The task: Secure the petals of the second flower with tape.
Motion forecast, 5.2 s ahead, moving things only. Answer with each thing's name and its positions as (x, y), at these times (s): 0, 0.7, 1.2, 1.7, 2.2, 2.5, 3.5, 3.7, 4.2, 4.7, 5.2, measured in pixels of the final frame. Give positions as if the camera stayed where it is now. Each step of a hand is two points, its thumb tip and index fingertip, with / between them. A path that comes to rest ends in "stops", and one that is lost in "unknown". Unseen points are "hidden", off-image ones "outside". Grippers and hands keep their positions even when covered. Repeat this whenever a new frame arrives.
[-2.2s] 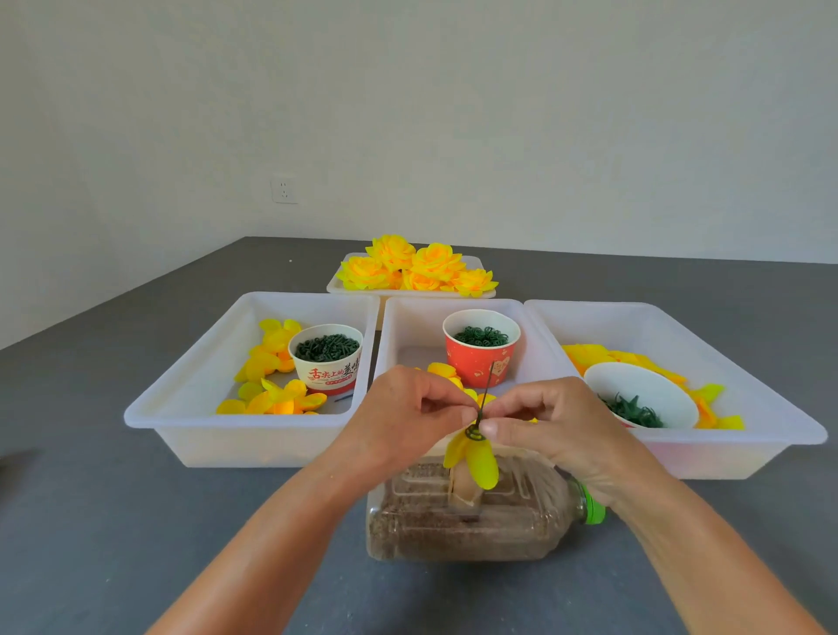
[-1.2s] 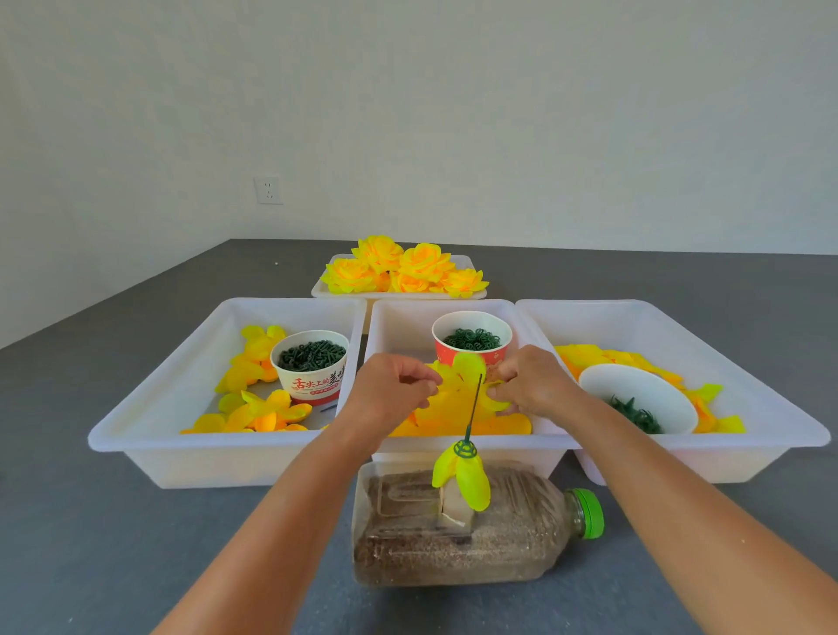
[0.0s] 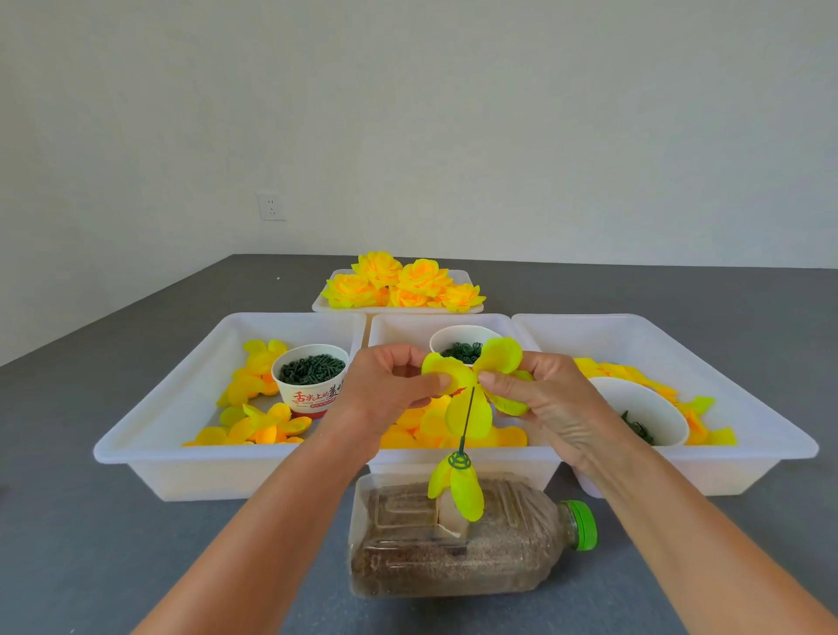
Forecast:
yellow rounded fabric petal layer: (474, 381) (466, 379) (465, 385) (469, 408) (464, 426) (464, 436) (459, 466) (457, 468) (459, 476) (462, 475) (462, 486)
left hand: (446, 380)/(445, 373) (435, 376)/(432, 367) (442, 386)/(439, 378) (429, 399)/(430, 387) (443, 423)/(461, 399) (445, 431)/(456, 421) (431, 447)/(449, 444) (428, 448)/(447, 451) (418, 443)/(447, 450) (474, 445)/(465, 439) (466, 458)/(462, 457)
right hand: (477, 379)/(467, 368) (479, 391)/(469, 366) (474, 404)/(468, 379) (477, 402)/(462, 390) (477, 420)/(466, 410) (475, 426)/(463, 417) (470, 451)/(460, 452) (470, 458)/(460, 458) (485, 474)/(459, 464) (481, 479)/(473, 466) (470, 482)/(475, 482)

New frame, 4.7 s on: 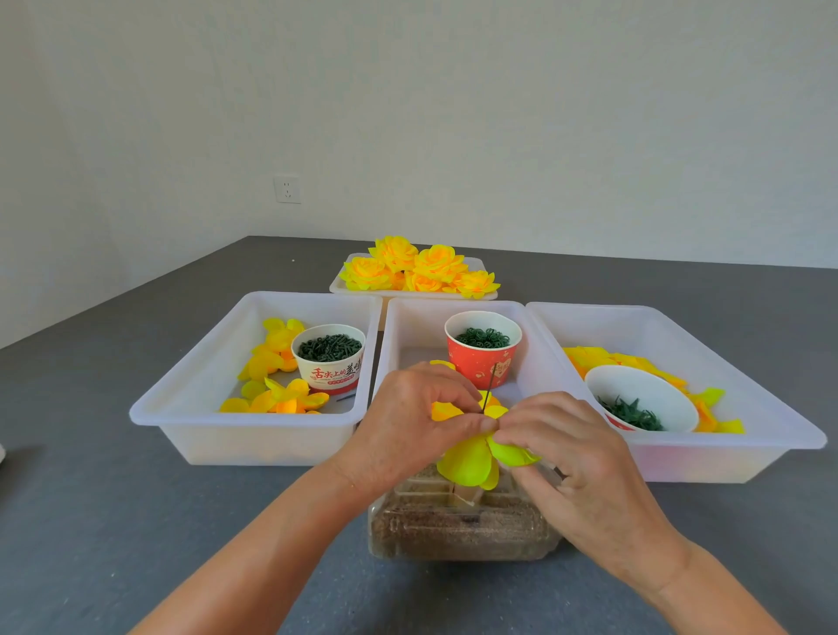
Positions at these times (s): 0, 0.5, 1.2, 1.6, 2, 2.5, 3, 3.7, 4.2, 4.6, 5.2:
yellow rounded fabric petal layer: hidden hidden hidden hidden (492, 411) (480, 371) (465, 341) (485, 340) (492, 354) stops
left hand: (491, 419)/(482, 414) (483, 432)/(479, 431) (479, 431)/(479, 430) (477, 432)/(478, 430) (477, 429)/(480, 428) (477, 402)/(478, 414) (459, 350)/(458, 349) (475, 355)/(475, 348) (468, 365)/(472, 356) (465, 367)/(469, 362) (463, 372)/(469, 365)
right hand: (497, 451)/(490, 439) (489, 452)/(492, 453) (466, 419)/(462, 404) (492, 404)/(478, 402) (518, 415)/(513, 412) (494, 381)/(495, 369) (474, 363)/(490, 339) (481, 346)/(479, 334) (499, 363)/(482, 349) (499, 371)/(483, 353) (499, 380)/(485, 357)

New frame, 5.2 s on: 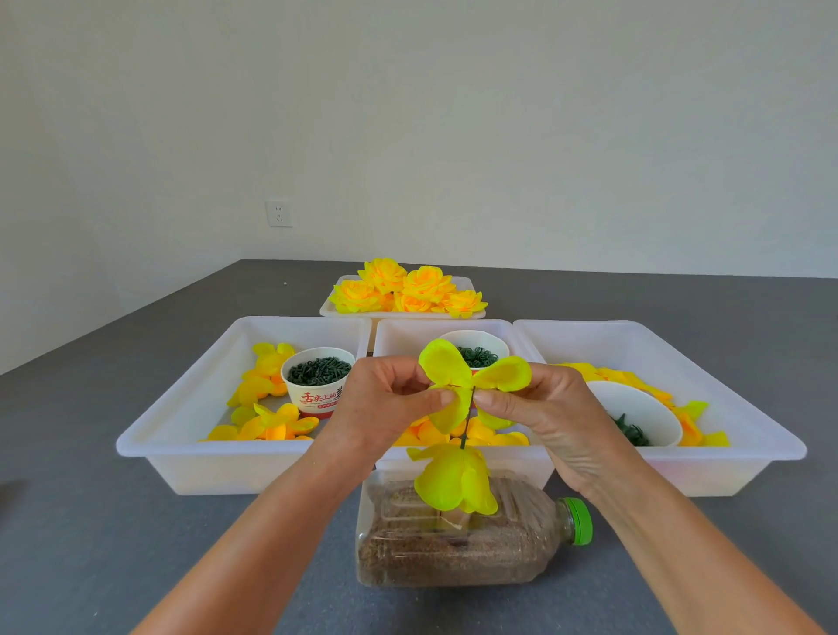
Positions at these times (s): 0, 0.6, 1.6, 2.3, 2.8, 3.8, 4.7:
yellow rounded fabric petal layer: (471, 381) (473, 379) (470, 398) (474, 421) (470, 447) (464, 469) (463, 470)
left hand: (447, 394)/(451, 387) (449, 389)/(454, 381) (447, 396)/(454, 380) (440, 399)/(450, 399) (443, 430)/(451, 419) (426, 446)/(448, 443) (447, 467)/(462, 446)
right hand: (479, 402)/(465, 380) (477, 399)/(471, 380) (467, 399)/(473, 391) (484, 412)/(482, 405) (484, 422)/(477, 418) (483, 441)/(475, 443) (491, 467)/(462, 447)

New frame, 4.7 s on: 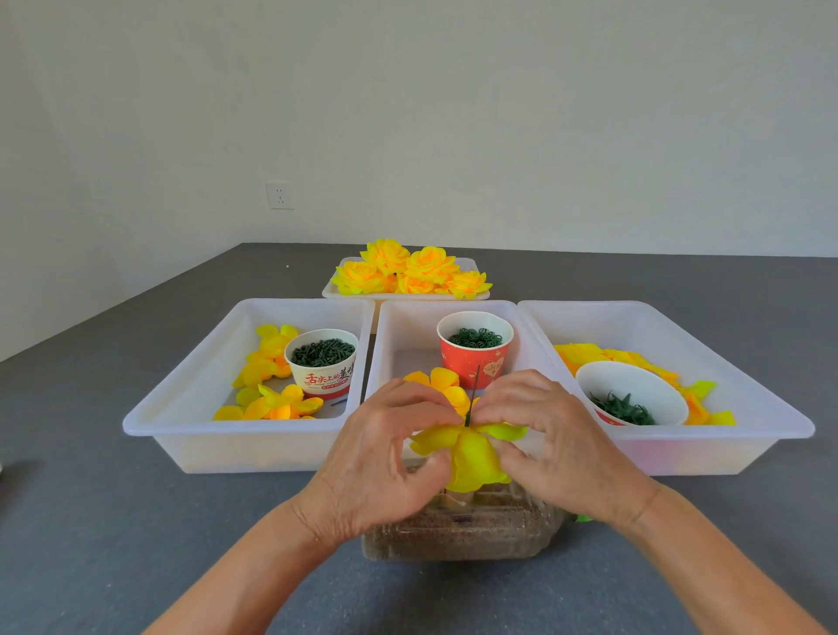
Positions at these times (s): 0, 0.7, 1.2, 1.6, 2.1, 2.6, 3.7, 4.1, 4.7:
yellow pointed fabric petal layer: hidden hidden hidden hidden hidden (585, 326) (544, 323) (534, 349) (490, 368)
left hand: (451, 445)/(466, 425) (461, 422)/(464, 425) (477, 421)/(480, 422) (476, 429)/(470, 432) (476, 424)/(468, 430) (480, 426)/(465, 432) (477, 424)/(470, 433) (476, 425)/(469, 434) (469, 421)/(467, 431)
right hand: (495, 445)/(466, 426) (461, 431)/(464, 435) (469, 433)/(466, 414) (515, 367)/(515, 363) (566, 370)/(582, 356) (612, 329)/(612, 331) (556, 319)/(551, 305) (528, 353)/(537, 345) (491, 368)/(478, 362)

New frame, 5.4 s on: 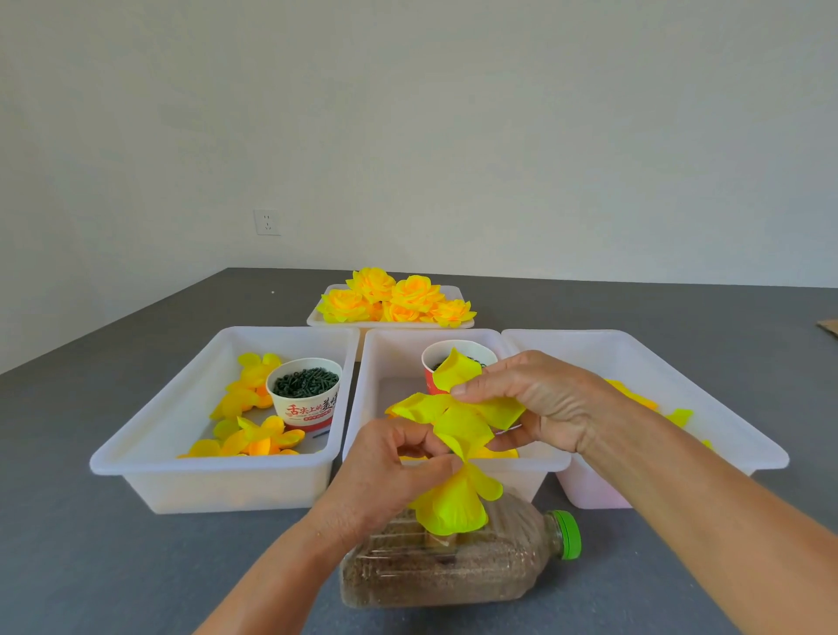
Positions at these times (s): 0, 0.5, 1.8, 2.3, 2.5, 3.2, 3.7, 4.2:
yellow rounded fabric petal layer: (453, 500) (454, 501) (450, 521) stops
yellow pointed fabric petal layer: (457, 405) (458, 414) (448, 453) stops
left hand: (454, 455)/(452, 459) (456, 454)/(457, 456) (429, 423)/(425, 421) (443, 427)/(433, 416) (442, 429)/(434, 417) (441, 427)/(435, 409) (447, 435)/(445, 412) (447, 433)/(445, 411)
right hand: (444, 397)/(448, 394) (450, 402)/(451, 406) (449, 443)/(448, 431) (451, 448)/(448, 434) (451, 449)/(450, 436) (450, 451)/(448, 434) (452, 456)/(451, 437) (452, 460)/(454, 444)

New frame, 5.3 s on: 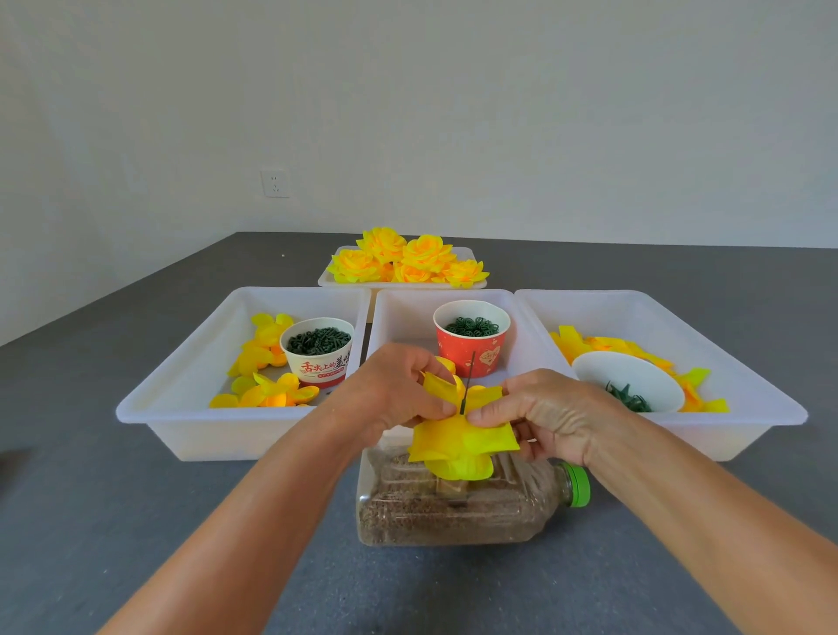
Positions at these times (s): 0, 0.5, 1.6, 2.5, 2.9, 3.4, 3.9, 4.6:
yellow pointed fabric petal layer: (462, 419) (467, 433) (467, 440) (465, 441) (463, 441) (463, 441) (463, 441) (460, 430)
yellow pointed fabric petal layer: hidden hidden hidden (598, 274) (522, 317) (509, 355) (541, 313) (523, 320)
left hand: (452, 413)/(456, 387) (464, 410)/(475, 411) (480, 421)/(471, 417) (478, 419)/(468, 421) (478, 418)/(468, 419) (479, 420)/(467, 420) (479, 419)/(468, 418) (431, 316)/(441, 274)
right hand: (462, 427)/(472, 412) (464, 439)/(472, 427) (581, 360)/(589, 350) (585, 292)/(580, 307) (515, 339)/(507, 335) (522, 340)/(507, 305) (533, 313)/(519, 327) (518, 317)/(528, 338)

